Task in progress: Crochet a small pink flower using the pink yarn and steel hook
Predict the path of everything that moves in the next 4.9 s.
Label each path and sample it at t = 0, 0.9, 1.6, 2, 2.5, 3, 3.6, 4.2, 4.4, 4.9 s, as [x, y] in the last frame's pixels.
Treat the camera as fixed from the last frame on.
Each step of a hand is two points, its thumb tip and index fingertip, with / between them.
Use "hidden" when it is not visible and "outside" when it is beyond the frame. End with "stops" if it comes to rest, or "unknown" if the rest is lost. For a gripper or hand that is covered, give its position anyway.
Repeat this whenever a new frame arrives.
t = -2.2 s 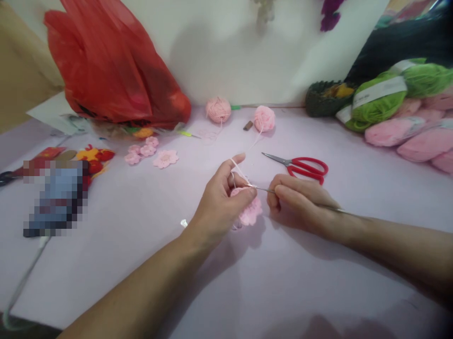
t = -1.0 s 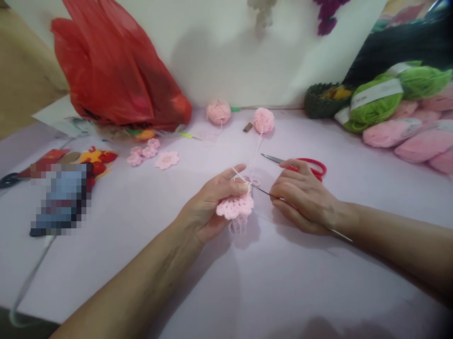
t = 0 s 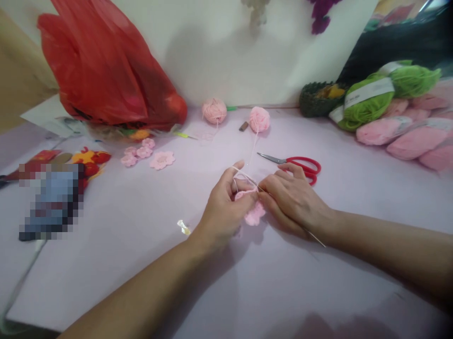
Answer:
pink crochet flower with working yarn: [252, 209] [223, 202] [243, 205] [238, 200] [234, 202] [237, 203] [240, 208] [243, 212] stops
steel crochet hook: [282, 211] [295, 209] [289, 207] [302, 209] [307, 207] [308, 206] [299, 179] [291, 181] [288, 184] [289, 178]
left hand: [263, 192]/[244, 163] [236, 187]/[242, 163] [257, 190]/[248, 167] [252, 184]/[241, 156] [248, 181]/[232, 151] [250, 183]/[223, 149] [254, 189]/[231, 145] [256, 191]/[243, 154] [257, 190]/[248, 160] [256, 190]/[242, 156]
right hand: [262, 194]/[264, 201] [273, 200]/[270, 207] [266, 192]/[266, 199] [274, 194]/[272, 206] [277, 191]/[275, 207] [277, 191]/[277, 209] [274, 176]/[285, 205] [269, 178]/[280, 204] [268, 178]/[272, 203] [271, 172]/[275, 195]

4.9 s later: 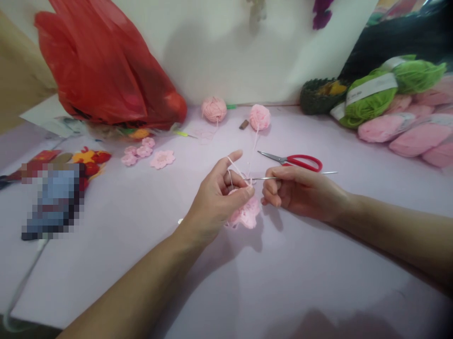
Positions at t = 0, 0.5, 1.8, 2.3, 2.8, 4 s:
pink crochet flower with working yarn: [243, 210] [244, 209] [229, 206] [255, 211] [235, 203] [252, 214]
steel crochet hook: [290, 176] [291, 179] [304, 205] [287, 207] [295, 204] [291, 203]
left hand: [257, 188]/[242, 154] [257, 187]/[228, 146] [245, 186]/[240, 161] [264, 192]/[242, 158] [251, 186]/[244, 163] [264, 194]/[248, 162]
right hand: [272, 171]/[276, 193] [269, 174]/[275, 198] [277, 193]/[277, 206] [265, 192]/[265, 201] [271, 191]/[270, 199] [270, 189]/[267, 198]

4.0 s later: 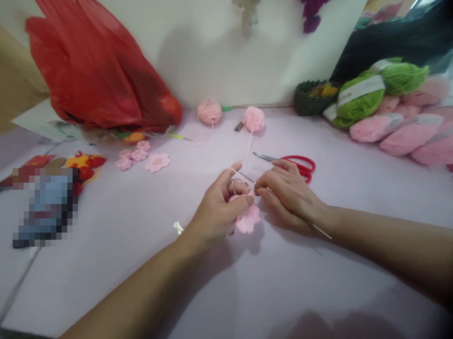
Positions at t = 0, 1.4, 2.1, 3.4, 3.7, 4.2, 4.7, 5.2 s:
pink crochet flower with working yarn: [246, 216] [239, 220] [248, 216] [246, 208] [245, 209] [243, 209] [234, 203] [233, 201]
steel crochet hook: [285, 204] [293, 206] [287, 202] [293, 190] [291, 190] [290, 191] [295, 199] [292, 206]
left hand: [258, 196]/[242, 164] [253, 200]/[252, 169] [258, 195]/[241, 163] [252, 193]/[248, 164] [251, 197]/[249, 165] [249, 192]/[247, 164] [240, 188]/[239, 164] [240, 188]/[238, 165]
right hand: [263, 191]/[261, 199] [268, 195]/[262, 203] [264, 191]/[259, 200] [267, 181]/[254, 184] [267, 181]/[257, 187] [267, 184]/[256, 188] [266, 192]/[252, 195] [263, 196]/[249, 195]

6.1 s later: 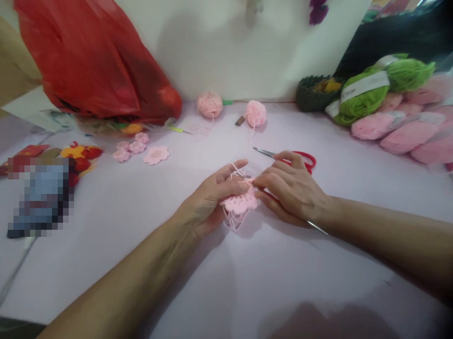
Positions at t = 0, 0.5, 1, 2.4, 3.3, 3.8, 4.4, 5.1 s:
pink crochet flower with working yarn: [239, 199] [227, 197] [235, 203] [221, 205] [212, 207] [218, 209] [224, 211] [233, 205]
steel crochet hook: [282, 202] [299, 200] [292, 203] [294, 207] [292, 211] [289, 210] [295, 209] [293, 205]
left hand: [253, 185]/[247, 162] [240, 183]/[240, 155] [249, 190]/[252, 162] [244, 191]/[250, 165] [234, 200]/[256, 182] unknown
right hand: [257, 191]/[256, 191] [269, 191]/[266, 200] [264, 194]/[252, 195] [266, 202]/[259, 201] [265, 210]/[256, 205] [264, 209]/[255, 202] [267, 206]/[255, 206] [266, 194]/[260, 202]

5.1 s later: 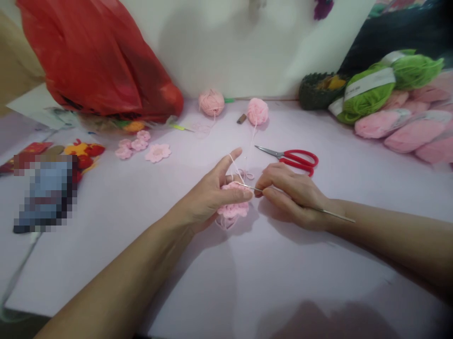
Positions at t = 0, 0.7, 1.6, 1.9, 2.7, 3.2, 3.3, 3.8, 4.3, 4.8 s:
pink crochet flower with working yarn: [234, 202] [240, 200] [248, 203] [245, 204] [229, 202] [232, 202] [237, 204] [236, 202] [217, 197] [239, 206]
steel crochet hook: [295, 202] [287, 203] [277, 204] [279, 199] [296, 203] [301, 200] [293, 201] [286, 200] [299, 202] [290, 201]
left hand: [256, 192]/[240, 150] [262, 187]/[235, 150] [258, 183]/[234, 150] [260, 182]/[245, 159] [245, 183]/[236, 154] [249, 188]/[246, 155] [256, 188]/[245, 151] [253, 182]/[247, 159] [231, 181]/[244, 157] [256, 189]/[248, 154]
right hand: [268, 192]/[262, 200] [260, 189]/[260, 192] [258, 188]/[261, 192] [260, 188]/[261, 189] [270, 194]/[270, 198] [275, 191]/[271, 202] [270, 190]/[266, 199] [265, 190]/[262, 194] [275, 195]/[269, 202] [267, 191]/[264, 196]

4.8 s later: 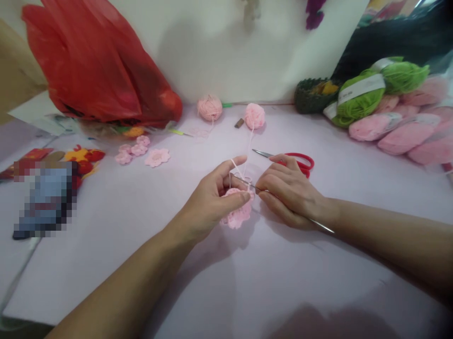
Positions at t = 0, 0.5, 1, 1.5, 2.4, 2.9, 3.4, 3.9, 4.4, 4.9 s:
pink crochet flower with working yarn: [237, 209] [231, 207] [222, 205] [214, 200] [236, 209] [238, 205] [218, 200] [225, 207] [240, 208] [241, 213]
left hand: [253, 192]/[245, 158] [247, 191]/[240, 159] [242, 188]/[239, 165] [228, 187]/[240, 167] [251, 197]/[246, 159] [255, 191]/[252, 172] [232, 185]/[240, 167] [238, 193]/[247, 168] [254, 196]/[246, 159] [259, 199]/[260, 171]

